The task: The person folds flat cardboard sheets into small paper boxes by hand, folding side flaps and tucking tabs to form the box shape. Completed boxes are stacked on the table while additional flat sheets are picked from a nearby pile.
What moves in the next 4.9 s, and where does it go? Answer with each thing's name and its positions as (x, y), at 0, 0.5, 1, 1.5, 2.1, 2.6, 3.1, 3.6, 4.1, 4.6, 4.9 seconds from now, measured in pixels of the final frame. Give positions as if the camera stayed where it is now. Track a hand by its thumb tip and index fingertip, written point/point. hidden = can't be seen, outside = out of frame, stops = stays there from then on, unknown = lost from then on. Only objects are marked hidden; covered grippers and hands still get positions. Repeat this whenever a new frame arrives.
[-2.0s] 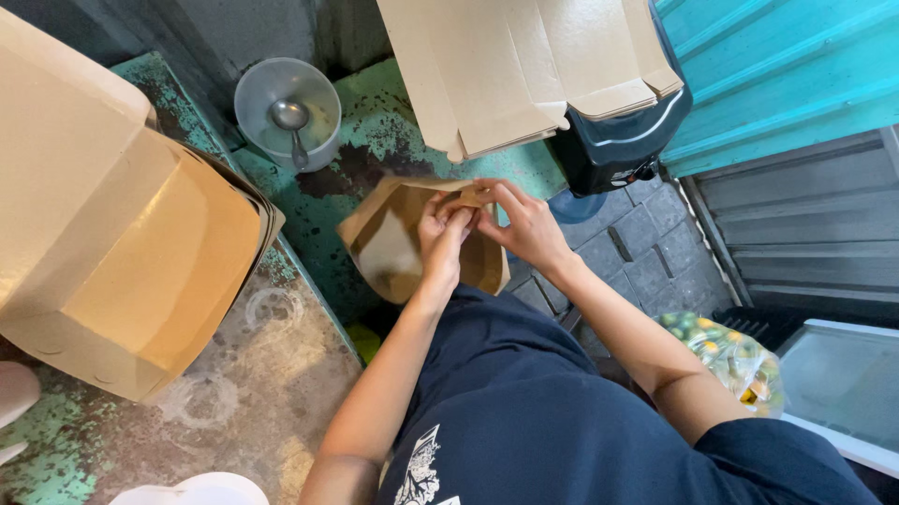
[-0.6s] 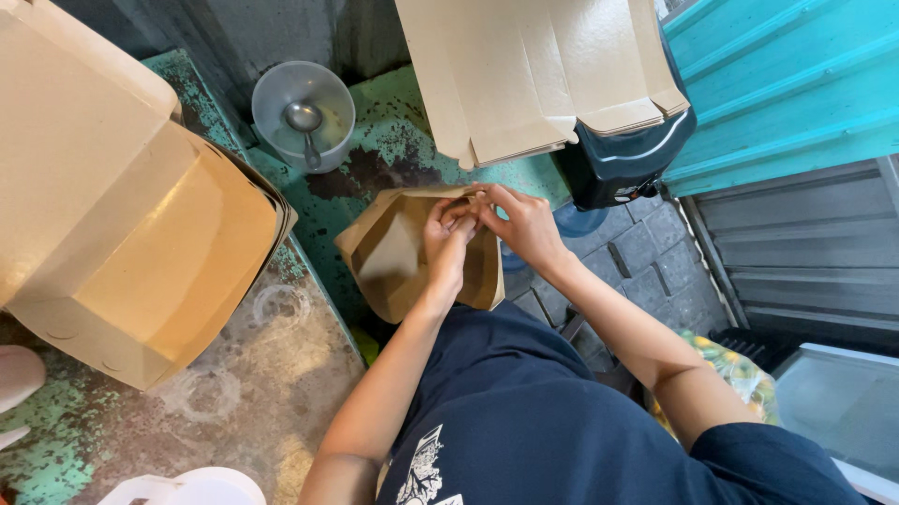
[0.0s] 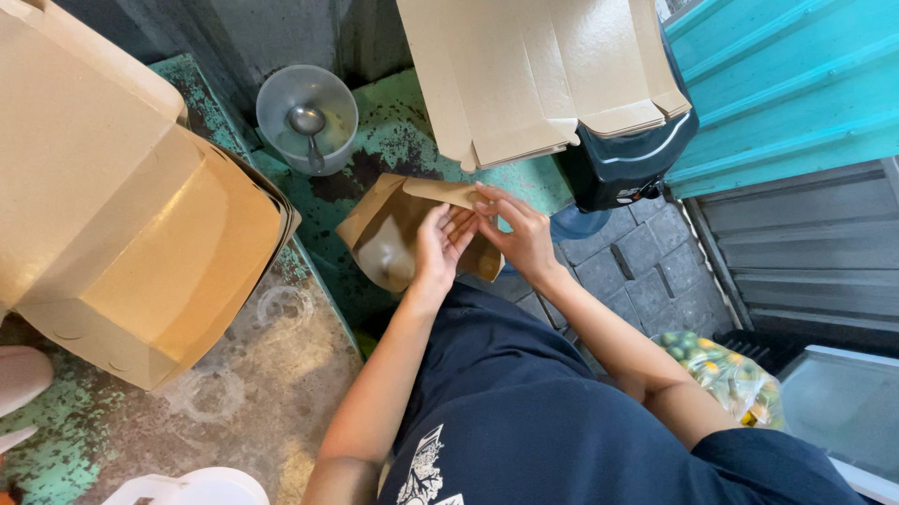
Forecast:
brown cardboard clamshell box: (407, 231) (401, 219) (477, 235) (480, 219) (474, 222) (477, 208) (474, 201) (277, 162) (63, 186) (54, 202) (46, 207)
left hand: (442, 206)/(464, 203) (462, 209)/(466, 205) (405, 184)/(423, 181) (379, 237)/(363, 168) (401, 185)/(397, 184) (408, 194)/(408, 195) (422, 198)/(395, 170) (148, 222)/(107, 210) (9, 295)/(4, 286) outside outside
right hand: (479, 213)/(487, 207) (481, 237)/(482, 225) (503, 226)/(511, 191) (533, 176)/(517, 168) (534, 178)/(521, 174) (551, 177)/(538, 171) (543, 167)/(533, 149) (388, 97)/(389, 95) (139, 76)/(155, 101) (139, 98)/(176, 112) (137, 103)/(170, 111)

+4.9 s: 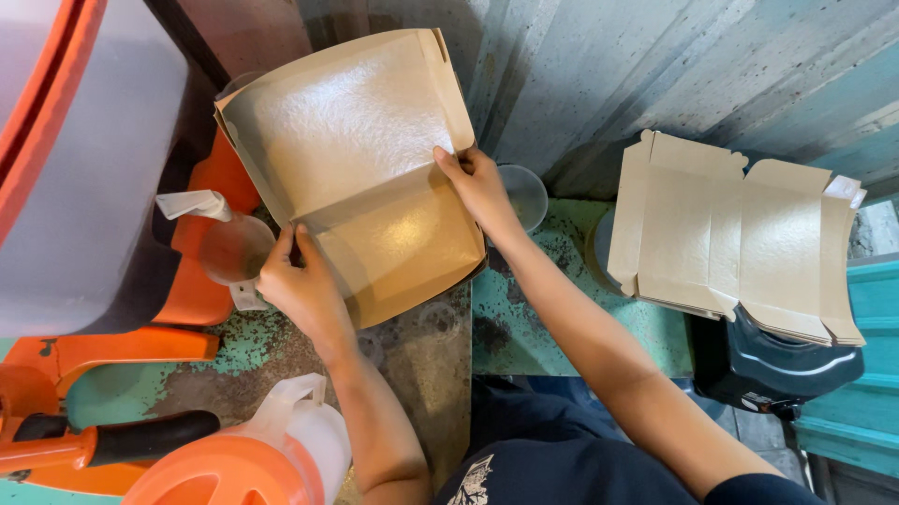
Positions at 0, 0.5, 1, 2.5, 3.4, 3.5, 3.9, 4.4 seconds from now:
brown cardboard clamshell box: (365, 185) (369, 189) (384, 202) (348, 190) stops
brown cardboard box sheet: (730, 236) (730, 236) (730, 236) (730, 236) (759, 230) (758, 217) (811, 236) (661, 322)
left hand: (299, 228)/(289, 221) (298, 236)/(286, 221) (313, 236)/(304, 226) (610, 241)/(586, 206) (626, 227)/(619, 212) (618, 231)/(613, 210) (632, 221)/(624, 203) (540, 230)/(541, 221)
right hand: (437, 152)/(442, 162) (457, 173)/(465, 180) (467, 203)/(469, 182) (825, 291)/(873, 282) (857, 291)/(878, 292) (865, 296)/(885, 296) outside (710, 428)/(709, 387)

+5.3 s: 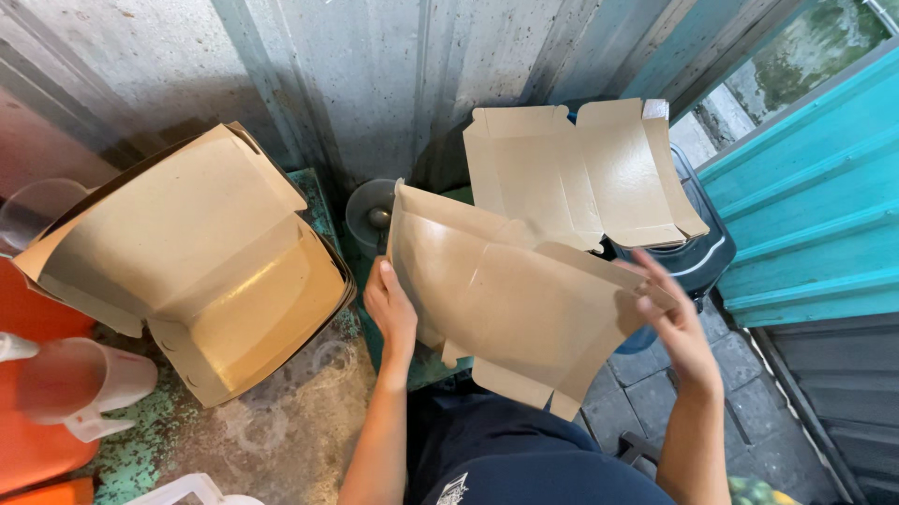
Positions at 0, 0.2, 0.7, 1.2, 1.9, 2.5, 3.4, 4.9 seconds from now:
brown cardboard box sheet: (508, 302) (507, 302) (485, 299) (465, 301) (480, 318) (485, 326) (489, 325) (499, 325)
left hand: (383, 262)/(396, 274) (395, 264)/(410, 267) (419, 257)/(409, 252) (439, 267)/(432, 255) (444, 276)/(415, 248) (459, 283)/(461, 278) (459, 286)/(459, 287) (492, 313)/(495, 303)
right hand: (638, 299)/(637, 259) (598, 276)/(614, 228) (502, 283)/(477, 263) (477, 292)/(460, 264) (453, 266)/(457, 271) (465, 258)/(477, 257) (461, 267)/(471, 273) (515, 302)/(517, 299)

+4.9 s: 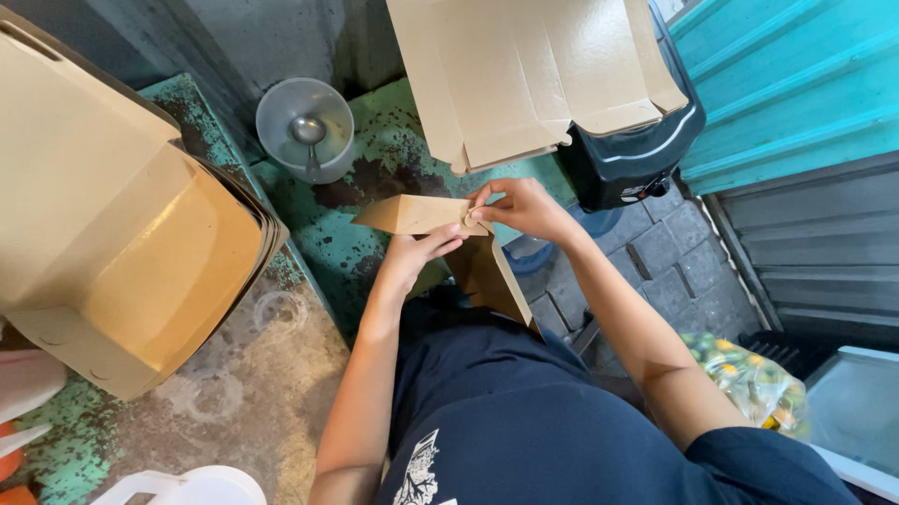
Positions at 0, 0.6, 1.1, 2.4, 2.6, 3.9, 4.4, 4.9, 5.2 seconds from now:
brown cardboard box sheet: (461, 241) (462, 243) (458, 240) (450, 235) (465, 236) (422, 270) (425, 289) (435, 281) (438, 286)
left hand: (453, 228)/(455, 215) (459, 231)/(461, 219) (456, 228)/(456, 214) (466, 232)/(462, 208) (464, 250)/(469, 209) (400, 221)/(414, 214) (404, 258)/(414, 239) (417, 287)/(430, 277) (441, 318)/(445, 313)
right hand: (476, 214)/(479, 210) (477, 212)/(481, 211) (471, 215)/(470, 207) (478, 229)/(453, 181) (519, 203)/(492, 169) (451, 214)/(442, 209) (413, 250)/(408, 237) (471, 206)/(480, 179) (423, 226)/(409, 198)

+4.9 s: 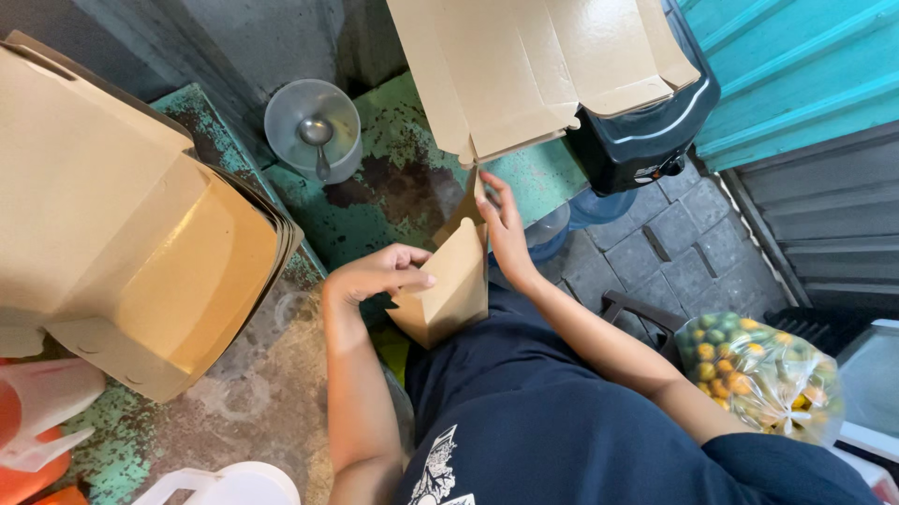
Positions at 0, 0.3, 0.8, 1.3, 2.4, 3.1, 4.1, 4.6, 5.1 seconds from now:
brown cardboard box sheet: (449, 274) (452, 279) (423, 199) (436, 198) (420, 208) (406, 206) (415, 230) (425, 201) (429, 200)
left hand: (432, 280)/(444, 270) (457, 310)/(461, 305) (437, 218)/(437, 208) (459, 227)/(463, 217) (466, 234)/(466, 229) (442, 241)/(439, 220) (417, 261)/(421, 256) (430, 223)/(432, 222) (448, 225)/(448, 230)
right hand: (481, 197)/(489, 168) (434, 219)/(419, 192) (448, 235)/(446, 223) (492, 245)/(498, 243) (489, 242)/(494, 243) (466, 230)/(461, 216) (447, 228)/(446, 228) (450, 207)/(452, 199) (469, 217)/(461, 226)

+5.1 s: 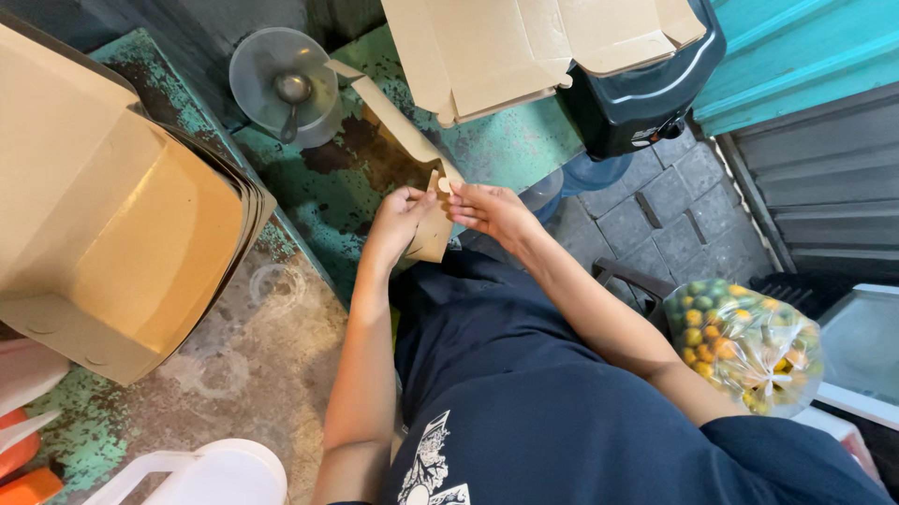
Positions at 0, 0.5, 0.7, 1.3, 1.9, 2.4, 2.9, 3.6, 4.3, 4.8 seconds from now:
brown cardboard box sheet: (414, 166) (422, 173) (419, 171) (419, 171) (418, 160) (413, 171) (414, 180) (410, 184) (414, 177) (458, 186)
left hand: (435, 192)/(435, 198) (438, 199)/(439, 211) (438, 198)/(441, 208) (441, 200)/(433, 206) (447, 198)/(441, 202) (446, 199)/(446, 197) (452, 194)/(458, 193) (448, 189)/(445, 192) (476, 212)/(472, 199) (400, 157)/(421, 151)
right hand: (457, 183)/(449, 193) (463, 205)/(469, 211) (463, 204)/(471, 211) (462, 201)/(468, 211) (463, 201)/(469, 209) (477, 187)/(468, 180) (471, 190)/(470, 179) (464, 196)/(462, 187) (447, 169)/(433, 140) (488, 185)/(467, 157)

